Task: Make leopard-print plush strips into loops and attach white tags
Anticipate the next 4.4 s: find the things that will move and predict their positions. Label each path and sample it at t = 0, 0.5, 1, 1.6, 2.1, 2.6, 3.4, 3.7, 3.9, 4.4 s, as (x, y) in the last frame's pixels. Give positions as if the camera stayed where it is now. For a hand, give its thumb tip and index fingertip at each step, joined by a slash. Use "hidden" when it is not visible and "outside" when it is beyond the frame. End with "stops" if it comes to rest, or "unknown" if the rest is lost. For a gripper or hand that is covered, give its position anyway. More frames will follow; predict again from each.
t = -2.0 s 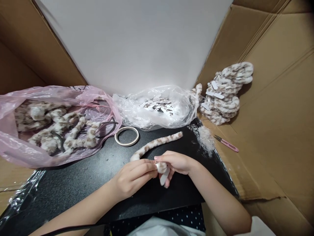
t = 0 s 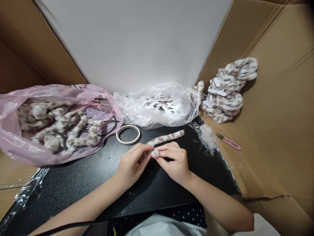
left hand: (149, 154)/(154, 150) (151, 155)/(152, 155) (154, 154)/(153, 153) (153, 154)/(150, 154) (153, 155)/(150, 157) (154, 157)/(149, 158) (151, 164)/(153, 168) (154, 168)/(154, 173) (153, 167)/(155, 173) (154, 165)/(157, 169)
right hand: (154, 154)/(152, 159) (153, 154)/(153, 156) (155, 154)/(152, 160) (152, 158)/(151, 164) (153, 159)/(152, 165) (153, 158)/(154, 163) (156, 151)/(159, 160) (151, 158)/(155, 167) (151, 161)/(156, 161) (152, 155)/(156, 159)

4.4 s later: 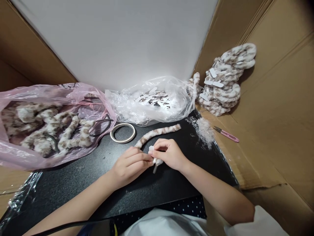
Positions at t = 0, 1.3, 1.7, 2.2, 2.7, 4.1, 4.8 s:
white hang tag: (156, 168) (149, 158) (154, 160) (160, 162) (151, 160) (152, 164) (161, 169)
left hand: (150, 163)/(153, 166) (148, 152)/(147, 154) (149, 151)/(147, 154) (153, 158)/(151, 161) (148, 151)/(147, 154) (148, 159)/(150, 164) (150, 156)/(150, 159)
right hand: (147, 153)/(152, 156) (152, 145)/(148, 152) (148, 158)/(146, 150) (151, 146)/(152, 149) (149, 152)/(147, 156) (151, 150)/(150, 158) (150, 161)/(155, 165)

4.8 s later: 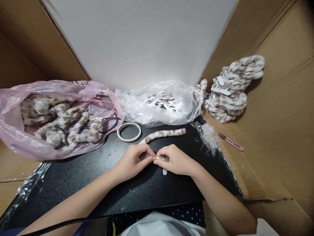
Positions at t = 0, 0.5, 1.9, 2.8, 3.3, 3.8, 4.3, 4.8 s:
leopard-print plush strip: (150, 138) (152, 137) (152, 140) (155, 140) (145, 158) (157, 148) (155, 162) (152, 174)
white hang tag: (165, 170) (169, 170) hidden (167, 146) (152, 131) (141, 133) (146, 136) (151, 135)
left hand: (155, 156)/(154, 160) (155, 158)/(158, 157) (153, 156)/(155, 159) (154, 152)/(151, 156) (145, 139)/(147, 141) (136, 134)/(132, 136) (141, 137)/(137, 132) (149, 144)/(149, 139)
right hand: (155, 162)/(159, 166) (154, 154)/(159, 166) (156, 157)/(165, 165) (164, 135)/(162, 156) (149, 151)/(135, 180) (200, 118)/(195, 121) (174, 130)/(172, 138) (160, 148)/(162, 158)

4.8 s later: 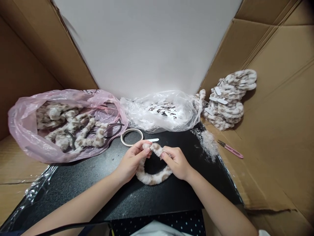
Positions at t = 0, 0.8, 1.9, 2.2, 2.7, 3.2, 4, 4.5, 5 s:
leopard-print plush strip: (153, 179) (153, 184) (158, 187) stops
white hang tag: (153, 140) (158, 143) (149, 155) stops
white tape roll: (132, 137) (132, 137) (133, 136) (134, 135) (149, 146) (148, 145) (147, 144) (147, 146) (134, 133)
left hand: (151, 148)/(151, 144) (155, 155)/(158, 148) (142, 144)/(145, 137) (137, 143)/(135, 144) (152, 160)/(152, 162) (151, 158)/(153, 158) (152, 158)/(152, 157) (151, 158)/(152, 158) (132, 143)/(132, 149)
right hand: (161, 153)/(164, 163) (159, 154)/(159, 163) (162, 155)/(164, 156) (165, 149)/(164, 148) (158, 152)/(162, 149) (157, 153)/(162, 151) (158, 154)/(162, 154) (163, 151)/(166, 149) (169, 152)/(173, 143)

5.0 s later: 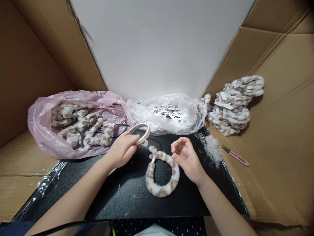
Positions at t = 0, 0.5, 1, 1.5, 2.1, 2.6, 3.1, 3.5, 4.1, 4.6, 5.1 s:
white hang tag: (152, 157) (152, 157) (152, 157) (152, 157) (152, 157) (152, 157) (152, 160) hidden hidden hidden (154, 167)
white tape roll: (139, 134) (148, 143) (143, 146) (137, 136) (132, 146) (132, 139) (129, 146) (129, 141) stops
white tape piece: hidden hidden (159, 152) (149, 144) (145, 146) (166, 140) (157, 133) (171, 130) (174, 132) stops
left hand: (137, 143)/(137, 150) (150, 154)/(153, 155) (143, 146)/(140, 152) (144, 144)/(141, 148) (143, 142)/(133, 153) (140, 145)/(134, 150) (138, 156)/(137, 156) (162, 152)/(163, 147) (159, 159)/(161, 156) (159, 158)/(160, 160) (157, 157)/(158, 163)
right hand: (173, 154)/(177, 146) (158, 149)/(160, 147) (169, 152)/(172, 158) (150, 145)/(157, 140) (149, 149)/(151, 152) (176, 147)/(169, 136) (151, 152)/(153, 129) (158, 145)/(170, 127) (161, 146)/(171, 129) (158, 149)/(169, 129) (159, 149)/(173, 127)

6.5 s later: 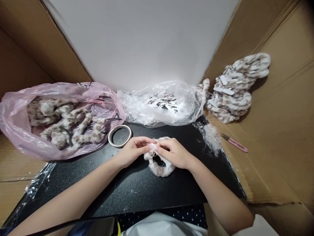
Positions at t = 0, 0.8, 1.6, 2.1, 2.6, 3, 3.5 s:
leopard-print plush strip: (161, 170) (163, 168) (165, 179) (163, 181) (161, 180) (160, 179) (159, 174)
white tape piece: (154, 148) (160, 155) (158, 162) hidden hidden hidden hidden
left hand: (154, 148)/(156, 144) (156, 149)/(157, 147) (153, 153)/(153, 154) (155, 154)/(157, 156) (153, 147)/(156, 151) (154, 147)/(150, 142) (150, 152)/(158, 149)
right hand: (153, 148)/(162, 157) (161, 139)/(164, 136) (162, 137)/(158, 154) (162, 133)/(155, 150) (152, 152)/(150, 145) (154, 148)/(152, 143) (155, 148)/(154, 141)

